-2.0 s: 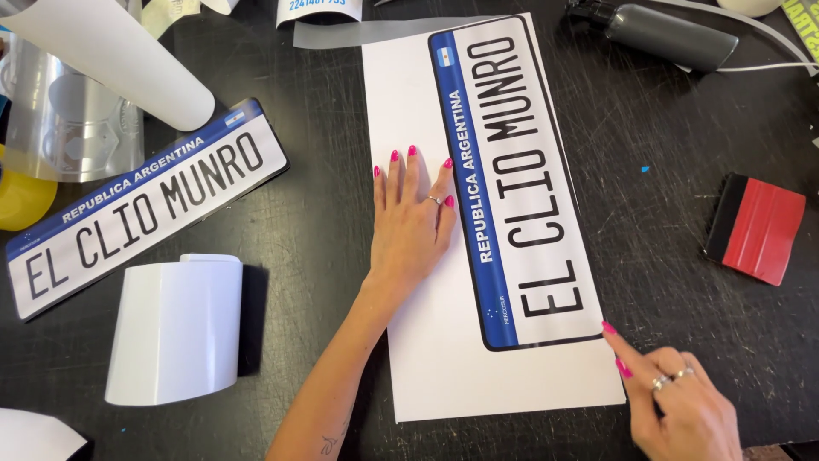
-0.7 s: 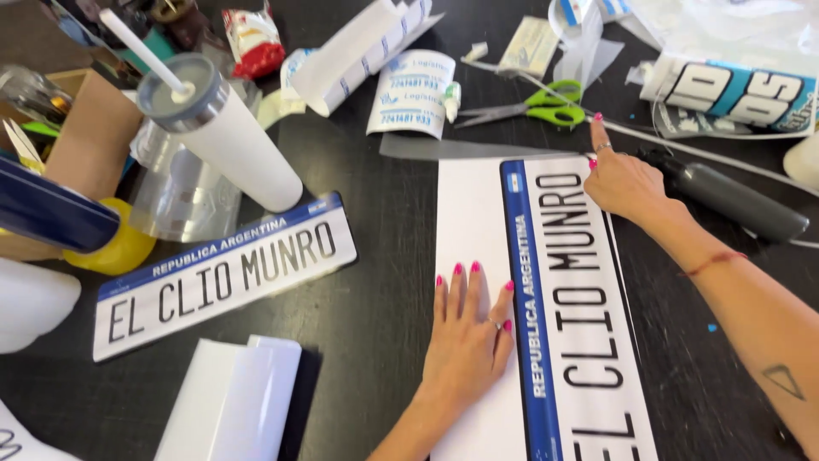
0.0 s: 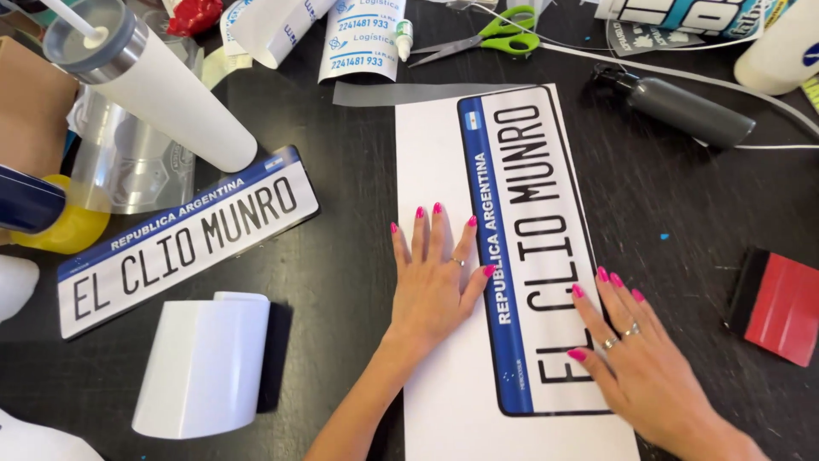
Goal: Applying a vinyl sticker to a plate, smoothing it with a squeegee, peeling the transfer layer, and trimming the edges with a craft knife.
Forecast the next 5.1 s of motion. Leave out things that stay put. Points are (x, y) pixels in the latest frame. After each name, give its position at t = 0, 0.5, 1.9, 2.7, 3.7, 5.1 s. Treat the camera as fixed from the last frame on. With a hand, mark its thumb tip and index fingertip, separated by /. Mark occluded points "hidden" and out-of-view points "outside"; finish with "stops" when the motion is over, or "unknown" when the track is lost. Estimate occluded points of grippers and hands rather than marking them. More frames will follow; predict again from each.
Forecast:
white board with license plate sticker: (505, 282) (492, 345) (477, 321) (485, 322) (474, 312) (473, 319)
left hand: (489, 270)/(475, 222) (480, 376)/(467, 317) (426, 172)/(410, 171) (368, 332)/(354, 295) (478, 387)/(450, 311) (484, 399)/(432, 334)
right hand: (581, 352)/(576, 289) outside/(569, 408) (545, 182)/(554, 133) (620, 340)/(605, 272) (521, 370)/(527, 287) (512, 382)/(533, 290)

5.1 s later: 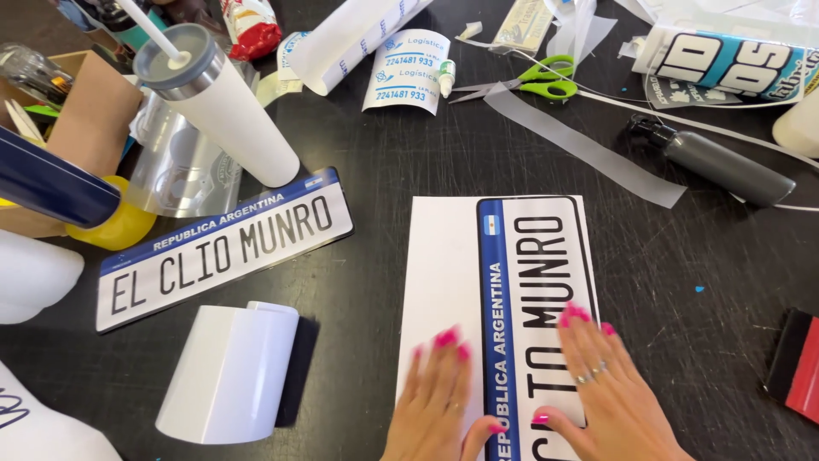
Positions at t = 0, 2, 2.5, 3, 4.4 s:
white board with license plate sticker: (499, 346) (517, 314) (499, 356) (467, 292) (500, 305)
left hand: (505, 430)/(460, 356) (504, 411)/(459, 337) (486, 398)/(437, 324) (404, 295)/(402, 272) (245, 381)/(188, 325)

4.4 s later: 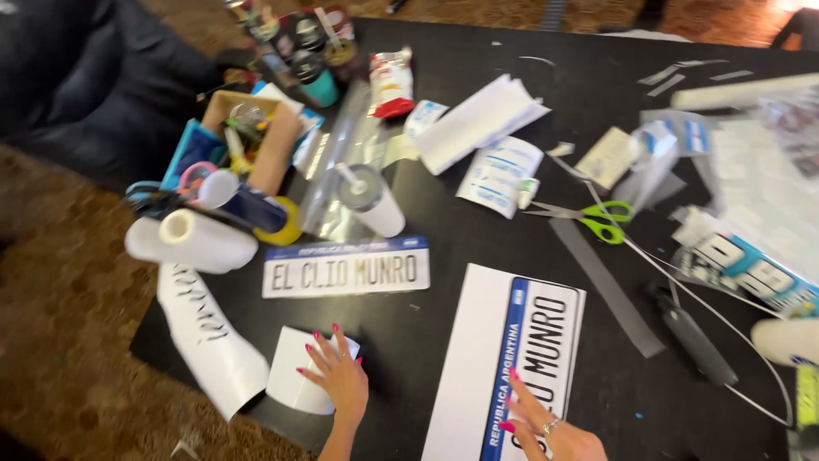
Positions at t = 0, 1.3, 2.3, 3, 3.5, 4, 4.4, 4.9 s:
white board with license plate sticker: (509, 371) (504, 388) stops
left hand: (355, 361)/(337, 328) (218, 331)/(210, 298) (118, 234)/(105, 211) (226, 300)/(214, 262) (418, 425)/(405, 356) outside/(566, 452) outside outside
right hand: (515, 425)/(516, 371) (276, 332)/(280, 281) (177, 225)/(156, 181) (322, 308)/(336, 258) (538, 451)/(574, 401) outside outside outside

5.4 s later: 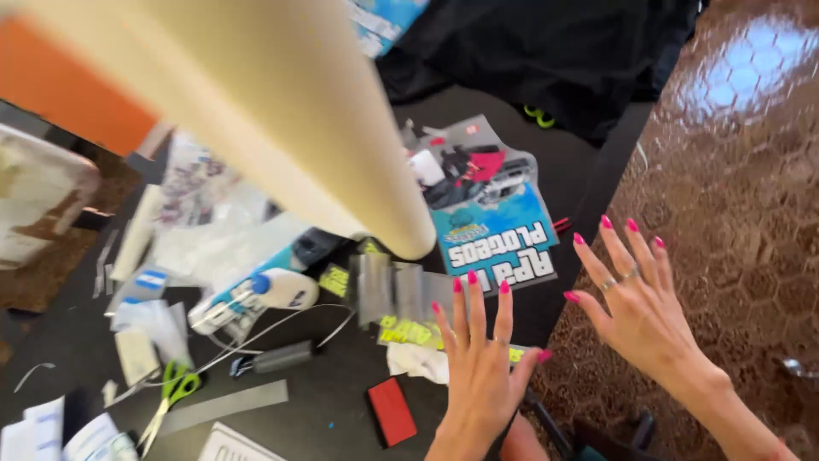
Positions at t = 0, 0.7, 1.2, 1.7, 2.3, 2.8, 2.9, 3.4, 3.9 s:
white board with license plate sticker: (237, 447) (237, 447) (237, 447) (237, 447) outside outside outside outside outside
red craft knife: (561, 225) (578, 234) (481, 406) outside outside outside outside outside outside
left hand: (539, 350)/(503, 286) (544, 273)/(531, 230) outside/(422, 456) outside outside outside outside outside outside
right hand: (574, 299)/(574, 242) (581, 246)/(591, 237) (507, 438)/(482, 415) outside outside outside outside outside outside

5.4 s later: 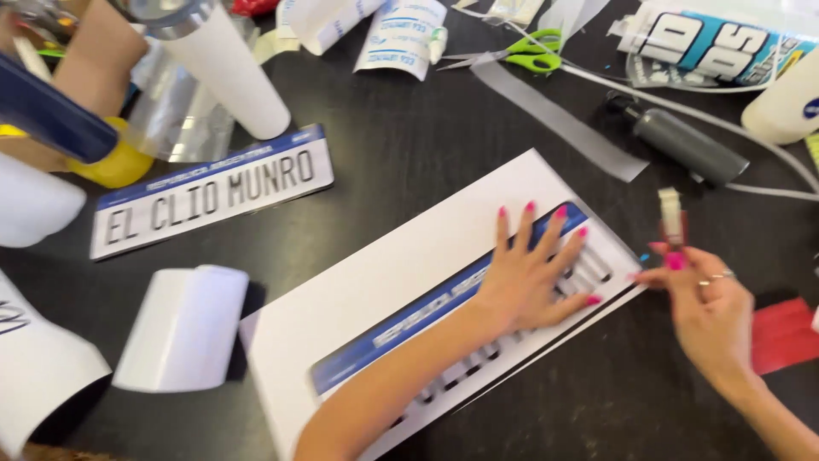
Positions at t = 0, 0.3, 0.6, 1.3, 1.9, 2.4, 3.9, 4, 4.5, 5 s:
white board with license plate sticker: (442, 314) (408, 305) (412, 296) (411, 278) (408, 280) (405, 281) (397, 294) stops
red craft knife: (673, 237) (595, 258) (575, 254) (561, 260) stops
left hand: (594, 298)/(584, 233) (553, 329)/(549, 265) (564, 319)/(550, 258) (560, 316)/(544, 253) (558, 314)/(541, 255) (554, 309)/(537, 252) (567, 353)/(537, 254) (564, 340)/(534, 255) stops
right hand: (669, 268)/(637, 280) (604, 280)/(598, 242) (598, 289)/(580, 248) (601, 285)/(605, 323) (602, 279)/(602, 320) (603, 289)/(605, 327) (598, 275)/(578, 276) (604, 276)/(585, 285) (598, 284)/(571, 256) (592, 288)/(572, 259)

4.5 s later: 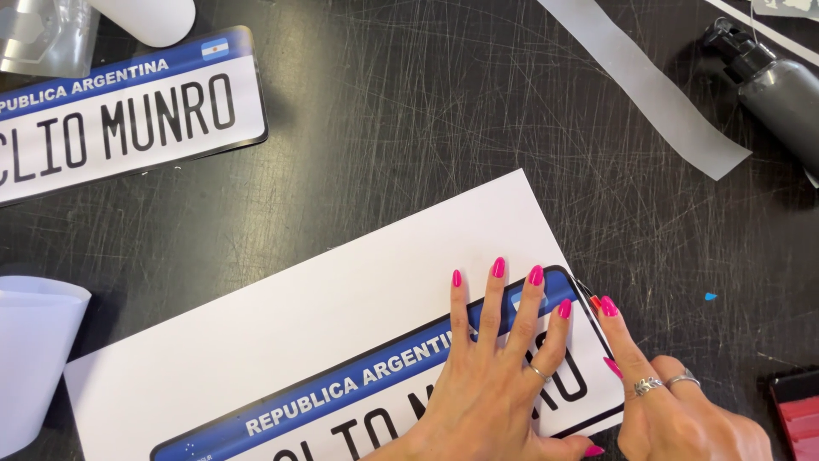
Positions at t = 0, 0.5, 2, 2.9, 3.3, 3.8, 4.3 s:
red craft knife: (595, 303) (597, 306) (604, 319) (611, 329) (611, 333) (617, 338) (622, 346)
right hand: (653, 353)/(619, 304) (641, 354)/(619, 307) (646, 367)/(624, 318) (688, 396)/(631, 330) (689, 401)/(634, 333) (693, 404)/(638, 339) (698, 413)/(643, 346)

